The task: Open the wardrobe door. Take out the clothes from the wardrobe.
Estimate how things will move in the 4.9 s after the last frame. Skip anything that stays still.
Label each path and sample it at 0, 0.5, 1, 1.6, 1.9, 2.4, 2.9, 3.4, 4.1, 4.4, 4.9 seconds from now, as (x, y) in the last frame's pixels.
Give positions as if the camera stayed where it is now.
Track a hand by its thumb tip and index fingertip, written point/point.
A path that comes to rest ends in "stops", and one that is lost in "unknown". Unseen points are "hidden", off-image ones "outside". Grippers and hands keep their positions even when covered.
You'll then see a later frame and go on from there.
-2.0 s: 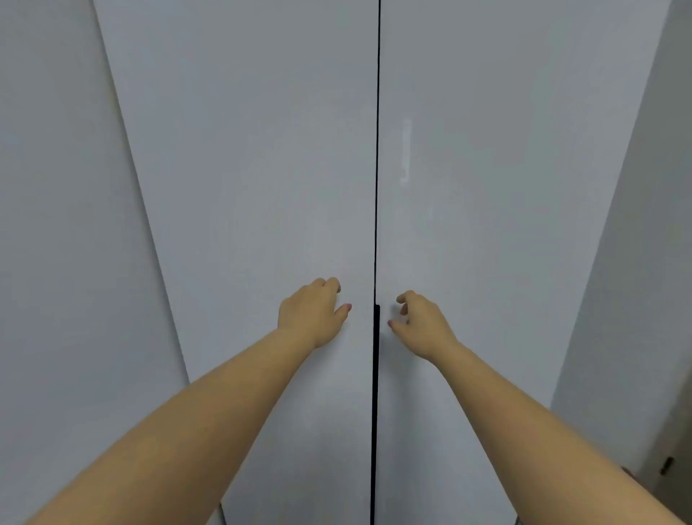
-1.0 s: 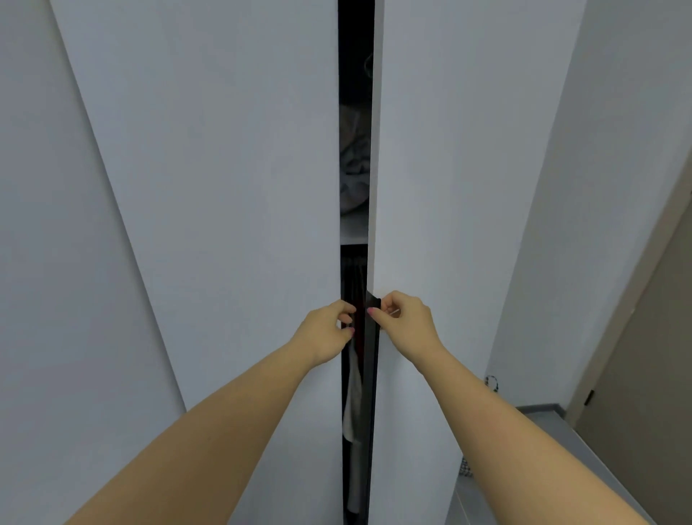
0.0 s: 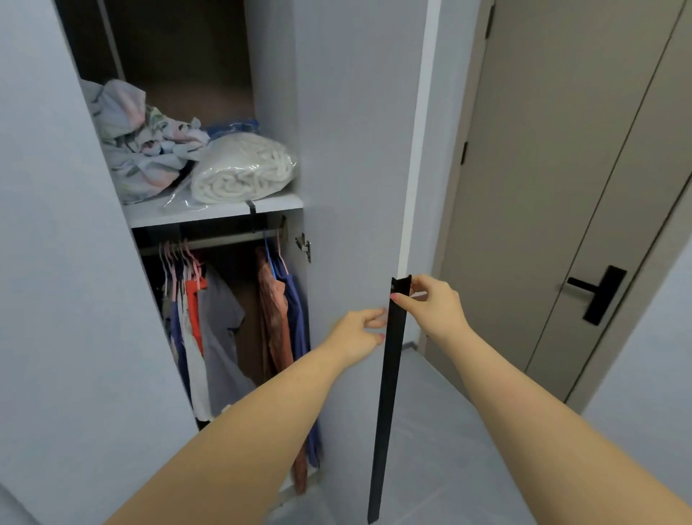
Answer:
white wardrobe door with black handle: (355, 238) (336, 231) stops
plain white wardrobe door: (70, 292) (70, 292) (70, 292) outside outside outside outside outside outside stops
left hand: (379, 336)/(380, 308) (311, 300)/(317, 304) (154, 283)/(154, 262) (139, 265)/(143, 257) (135, 277)/(130, 277) (70, 340)/(60, 338) outside outside outside (80, 299)/(82, 290) (217, 284)/(217, 278)
right hand: (393, 293)/(398, 288) (296, 261)/(300, 252) (122, 211)/(144, 201) (106, 192)/(106, 191) (88, 200)/(97, 202) (6, 230)/(40, 233) outside outside outside (134, 258)/(135, 267) (256, 272)/(261, 275)

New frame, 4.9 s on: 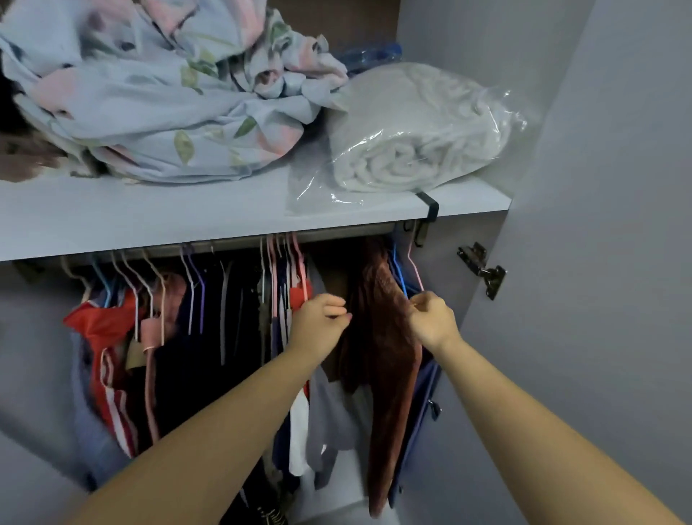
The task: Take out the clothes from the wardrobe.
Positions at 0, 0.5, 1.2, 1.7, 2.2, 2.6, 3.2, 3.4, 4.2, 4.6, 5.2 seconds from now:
rust fleece pants on blue hanger: (389, 368) (395, 380) (364, 375) (327, 403) (368, 477) outside outside hidden hidden hidden hidden
blue pants on pink hanger: (422, 390) (430, 343) (412, 342) (403, 389) outside outside hidden hidden hidden hidden hidden
left hand: (349, 318)/(347, 306) (422, 303)/(402, 300) (372, 298)/(376, 307) (342, 299)/(343, 315) (408, 443)/(404, 476) outside unknown
right hand: (404, 303)/(407, 304) (427, 310)/(429, 307) (418, 287)/(411, 301) (430, 286)/(423, 305) (509, 460)/(505, 496) outside unknown

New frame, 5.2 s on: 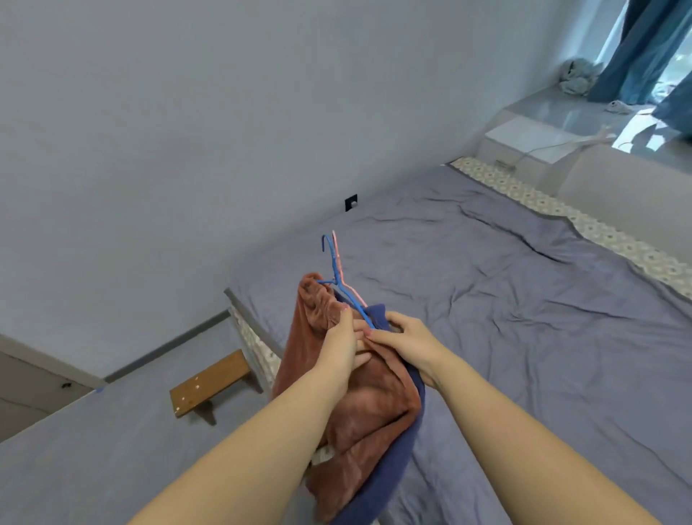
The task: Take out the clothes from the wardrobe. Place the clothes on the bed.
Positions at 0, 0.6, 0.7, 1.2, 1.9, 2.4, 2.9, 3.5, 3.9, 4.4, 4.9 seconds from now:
rust fleece pants on blue hanger: (357, 417) (380, 394) (378, 394) (357, 411) stops
blue pants on pink hanger: (395, 460) (412, 496) (409, 499) (374, 495) stops
left hand: (348, 304)/(378, 322) (453, 367)/(459, 371) (453, 375)/(456, 379) (425, 367)/(427, 377) outside unknown
right hand: (366, 333)/(365, 322) (480, 383)/(476, 373) (482, 385)/(479, 373) (466, 382)/(465, 390) (16, 474)/(58, 470) unknown

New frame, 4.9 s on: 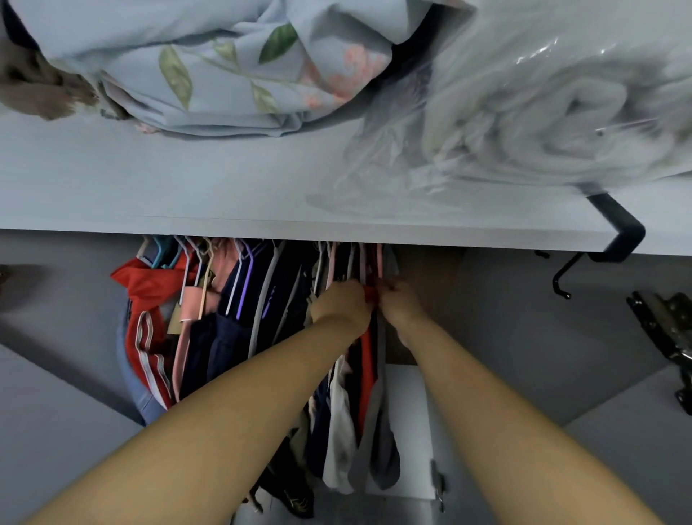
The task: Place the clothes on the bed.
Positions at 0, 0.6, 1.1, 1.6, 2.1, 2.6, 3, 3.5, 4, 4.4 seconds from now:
red sweater on hanger: (367, 352) (386, 396) (363, 428) outside outside hidden hidden hidden hidden hidden
gray top on pink hanger: (379, 411) (432, 412) (431, 439) outside outside hidden hidden hidden hidden hidden
left hand: (365, 296)/(354, 297) (390, 268)/(384, 273) (402, 318)/(399, 320) outside unknown
right hand: (377, 278)/(367, 287) (418, 271)/(417, 286) (433, 295)/(432, 324) outside unknown

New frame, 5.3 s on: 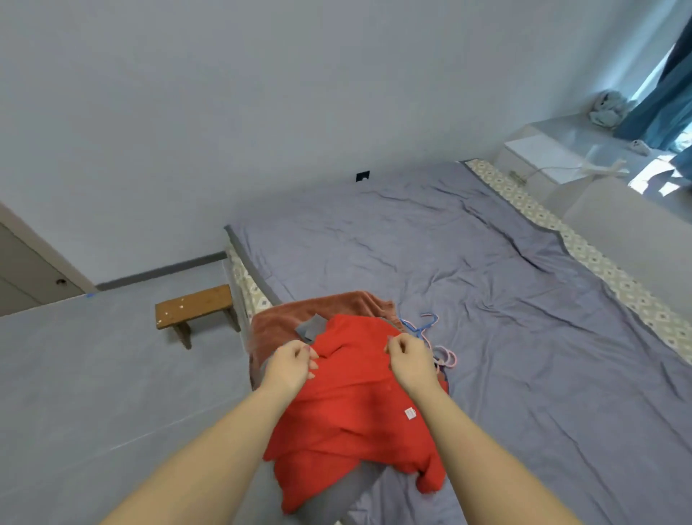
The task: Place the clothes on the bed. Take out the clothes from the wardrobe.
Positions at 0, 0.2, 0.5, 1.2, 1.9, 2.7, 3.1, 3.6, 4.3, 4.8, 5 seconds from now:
left hand: (303, 348)/(314, 361) (195, 334)/(210, 348) outside unknown
right hand: (389, 339)/(384, 358) (279, 313)/(281, 338) outside unknown

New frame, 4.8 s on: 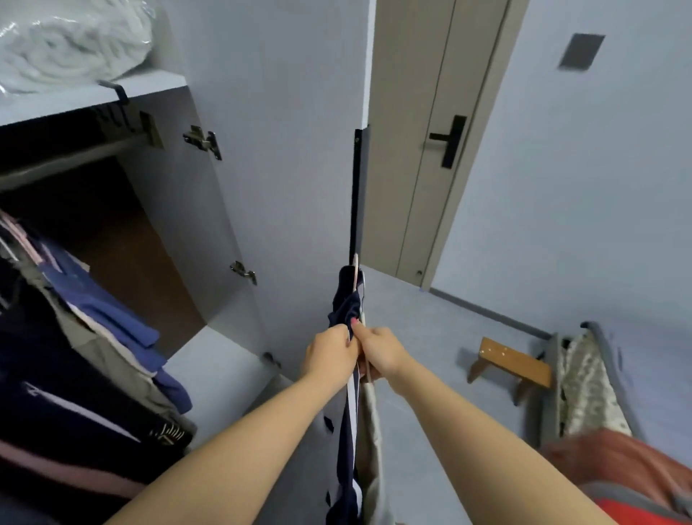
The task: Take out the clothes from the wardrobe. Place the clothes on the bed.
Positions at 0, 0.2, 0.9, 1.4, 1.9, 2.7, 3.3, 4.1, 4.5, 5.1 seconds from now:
navy and white jacket on hanger: (342, 433) (377, 457) outside outside outside outside hidden hidden hidden hidden
white top on hanger: (371, 449) (414, 483) outside outside outside hidden hidden hidden hidden hidden
blue shirt on pink hanger: (108, 319) (108, 319) (108, 319) (108, 319) (108, 319) (108, 319) (108, 319) (108, 319) (126, 323) (139, 305)
left hand: (350, 335)/(341, 349) (404, 355)/(393, 370) outside outside outside (340, 517)/(324, 510) (174, 443)/(164, 448) (20, 286)/(18, 291) (17, 258)/(18, 259) (32, 260)/(26, 259)
right hand: (352, 320)/(358, 356) (405, 339)/(409, 378) outside outside outside (409, 500)/(413, 477) (223, 405)/(233, 391) (62, 267)/(73, 266) (21, 249)/(38, 258) (56, 235)/(54, 243)

